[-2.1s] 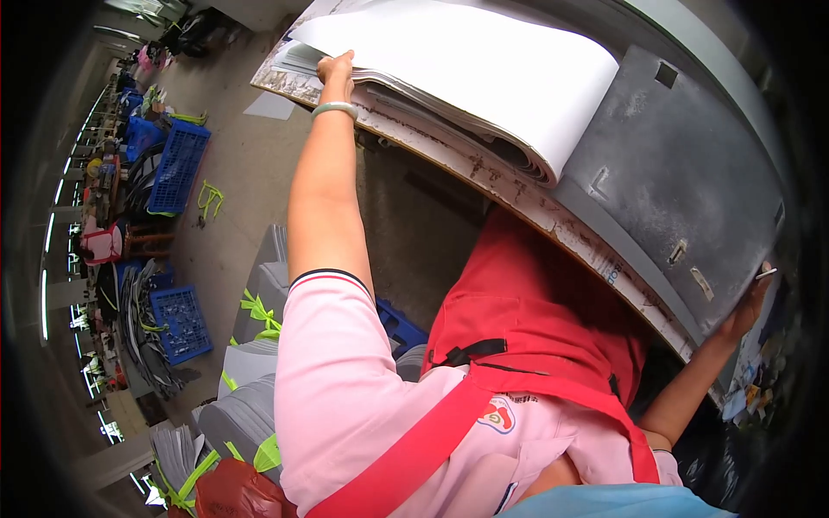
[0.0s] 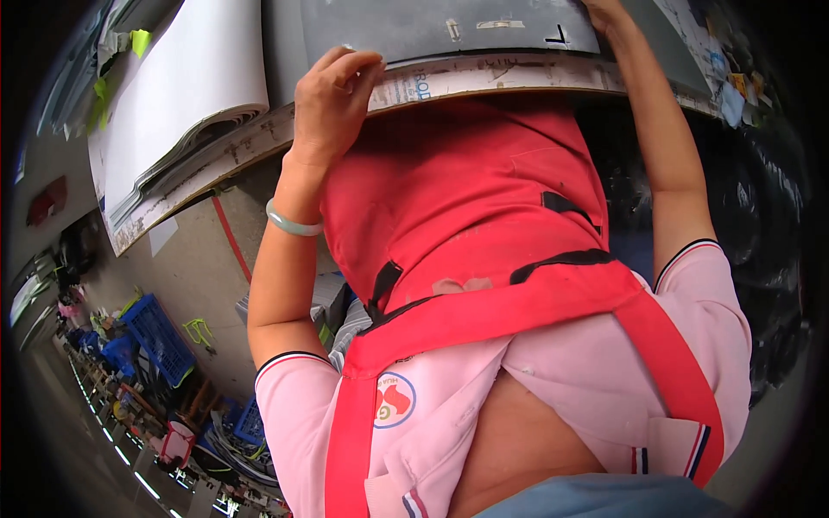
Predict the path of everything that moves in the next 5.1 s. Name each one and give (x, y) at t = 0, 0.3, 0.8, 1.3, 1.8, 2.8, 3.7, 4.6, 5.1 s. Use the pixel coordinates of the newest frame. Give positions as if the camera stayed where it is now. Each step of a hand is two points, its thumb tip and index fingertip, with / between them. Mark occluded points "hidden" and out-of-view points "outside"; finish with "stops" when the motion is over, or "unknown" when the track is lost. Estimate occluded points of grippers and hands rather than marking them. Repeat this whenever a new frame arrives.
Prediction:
dark gray slotted template: (447, 18) (437, 24) (428, 27) (425, 20) (420, 13) (425, 8) stops
white tailor's chalk: hidden hidden hidden hidden hidden (548, 34) (559, 44) outside outside
left hand: (391, 74)/(387, 62) (369, 78)/(360, 61) (364, 80)/(350, 73) (361, 80)/(347, 73) (358, 81)/(345, 74) (456, 6)/outside (449, 6)/outside (449, 16)/outside (451, 14)/outside
right hand: outside outside outside outside outside (547, 35)/(543, 32) (549, 35)/(551, 34) outside outside

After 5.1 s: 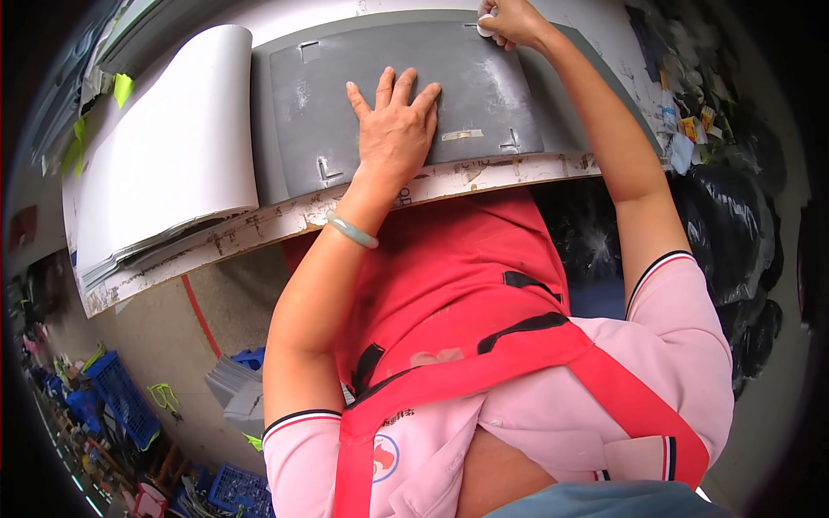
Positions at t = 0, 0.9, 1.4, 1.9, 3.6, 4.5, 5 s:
dark gray slotted template: (402, 93) (402, 93) (402, 93) (402, 93) (489, 58) (443, 59) (443, 81)
white tailor's chalk: (486, 25) (317, 30) (322, 56) (346, 157) hidden hidden (581, 79)
gray fabric sheet with white backing: (560, 104) (560, 104) (560, 104) (560, 104) (560, 104) (455, 117) (634, 69)
left hand: (431, 107)/(435, 86) (444, 105)/(444, 83) (448, 104)/(444, 84) (452, 105)/(446, 76) (479, 175)/(489, 159) (528, 133)/(536, 123) (461, 80)/(472, 43)
right hand: (484, 22)/(486, 22) (314, 29)/(320, 24) (320, 50)/(320, 53) (332, 144)/(339, 139) (551, 33)/(531, 22) (576, 31)/(550, 19) (583, 83)/(565, 70)

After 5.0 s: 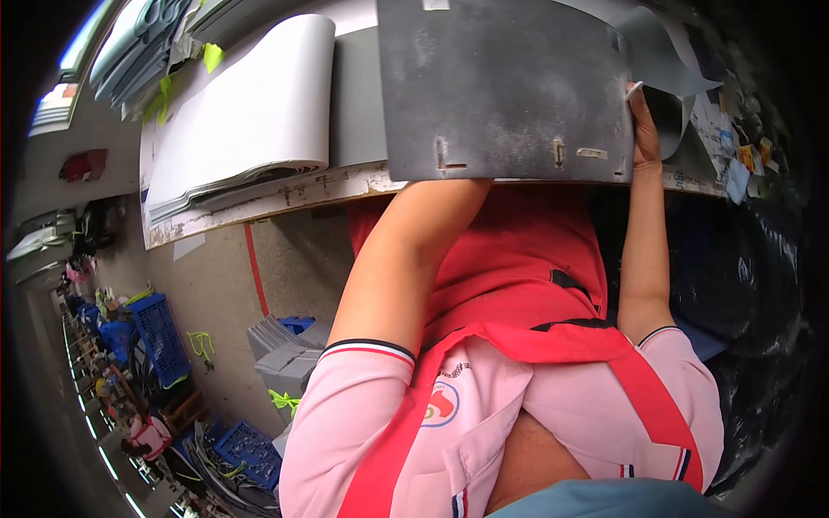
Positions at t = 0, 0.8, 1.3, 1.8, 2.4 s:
dark gray slotted template: (512, 84) (533, 82) (493, 91) (476, 104) (475, 108)
white tailor's chalk: (635, 89) (627, 82) (586, 61) hidden hidden
gray fabric sheet with white backing: (661, 65) (252, 116) (256, 123) stops
left hand: (511, 73)/(521, 42) (191, 174)/(187, 190) (408, 137)/(407, 122) (411, 153)/(406, 140) (410, 152)/(403, 143)
right hand: (637, 93)/(620, 80) (629, 87)/(615, 80) (582, 57)/(585, 63) (570, 62)/(574, 65) (568, 64)/(573, 65)

